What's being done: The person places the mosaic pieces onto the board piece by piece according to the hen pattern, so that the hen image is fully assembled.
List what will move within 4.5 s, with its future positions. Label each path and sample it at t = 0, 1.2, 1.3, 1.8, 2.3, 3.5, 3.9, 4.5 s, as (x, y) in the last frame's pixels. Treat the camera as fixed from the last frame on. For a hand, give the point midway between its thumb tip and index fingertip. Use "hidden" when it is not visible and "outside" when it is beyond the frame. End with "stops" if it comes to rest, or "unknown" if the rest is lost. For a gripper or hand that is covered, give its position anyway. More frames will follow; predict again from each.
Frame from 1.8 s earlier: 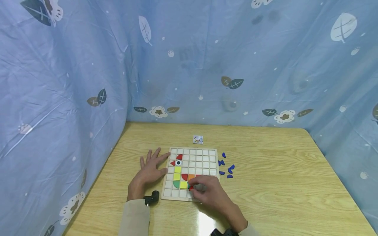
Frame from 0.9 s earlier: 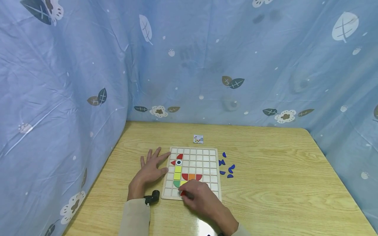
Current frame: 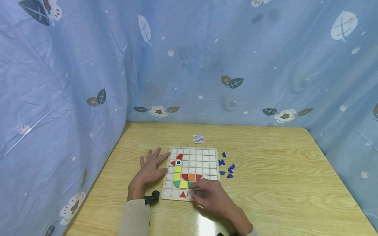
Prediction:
blue half-round mosaic piece: (230, 176) (230, 176) (230, 176) (225, 177) (223, 179) (223, 181) (224, 183) (211, 173)
right hand: (192, 195) (235, 181) (234, 181) (227, 179) (226, 183) (222, 184) (224, 185) (212, 174)

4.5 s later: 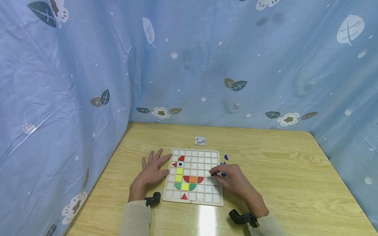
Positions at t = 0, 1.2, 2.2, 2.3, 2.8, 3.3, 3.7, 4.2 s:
blue half-round mosaic piece: (213, 175) (200, 174) stops
blue half-round mosaic piece: (232, 173) (232, 173) (232, 173) (232, 173) (232, 173) (232, 173) (230, 172) (225, 168)
right hand: (214, 176) (199, 175) (236, 179) (241, 181) (246, 180) (237, 176) (231, 173) (226, 169)

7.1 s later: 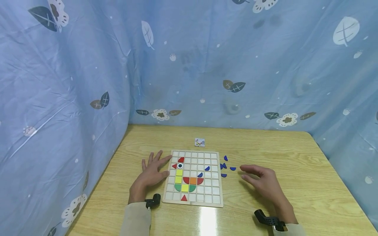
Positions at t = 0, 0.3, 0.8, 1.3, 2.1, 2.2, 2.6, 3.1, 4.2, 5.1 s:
blue half-round mosaic piece: (233, 168) (233, 168) (232, 168) (223, 168) (207, 175) stops
blue half-round mosaic piece: (224, 176) (224, 176) (224, 176) (224, 176) (224, 176) (224, 176) (224, 176) (224, 176) (223, 175) (210, 179)
right hand: (243, 173) (236, 170) (232, 169) (224, 169) (207, 177) (206, 178) (207, 177) (235, 177) (223, 176) (211, 180)

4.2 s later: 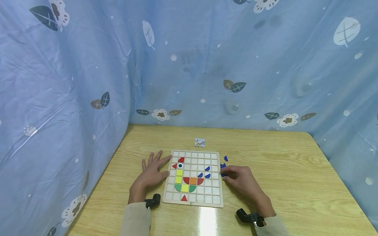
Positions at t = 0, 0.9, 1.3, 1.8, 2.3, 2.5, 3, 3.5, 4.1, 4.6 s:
blue half-round mosaic piece: (223, 175) (210, 179) (208, 183) stops
right hand: (223, 177) (211, 181) (208, 185) (206, 186) (218, 183) (229, 180) (244, 169) (231, 159) (226, 158) (225, 160)

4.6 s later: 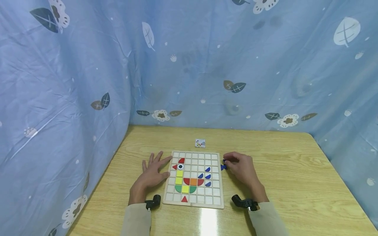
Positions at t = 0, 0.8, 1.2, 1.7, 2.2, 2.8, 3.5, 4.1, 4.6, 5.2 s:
blue half-round mosaic piece: (224, 161) (213, 168) stops
blue half-round mosaic piece: (225, 167) (225, 167) (225, 167) (225, 167) (225, 167) (225, 167) (225, 166) (229, 167) (221, 171) (214, 176)
right hand: (226, 161) (213, 170) (213, 170) (229, 169) (249, 175) (236, 170) (225, 167) (229, 168) (223, 172) (214, 177)

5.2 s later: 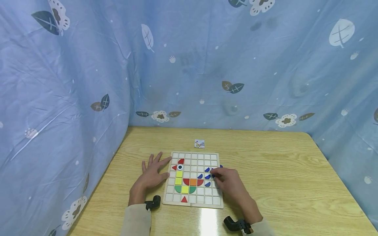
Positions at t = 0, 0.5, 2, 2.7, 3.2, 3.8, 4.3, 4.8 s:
blue half-round mosaic piece: (221, 167) (221, 167) (223, 169) (228, 170) (232, 177) (232, 176) (222, 178) hidden
right hand: (213, 177) (216, 176) (224, 171) (227, 171) (234, 177) (231, 177) (222, 180) unknown

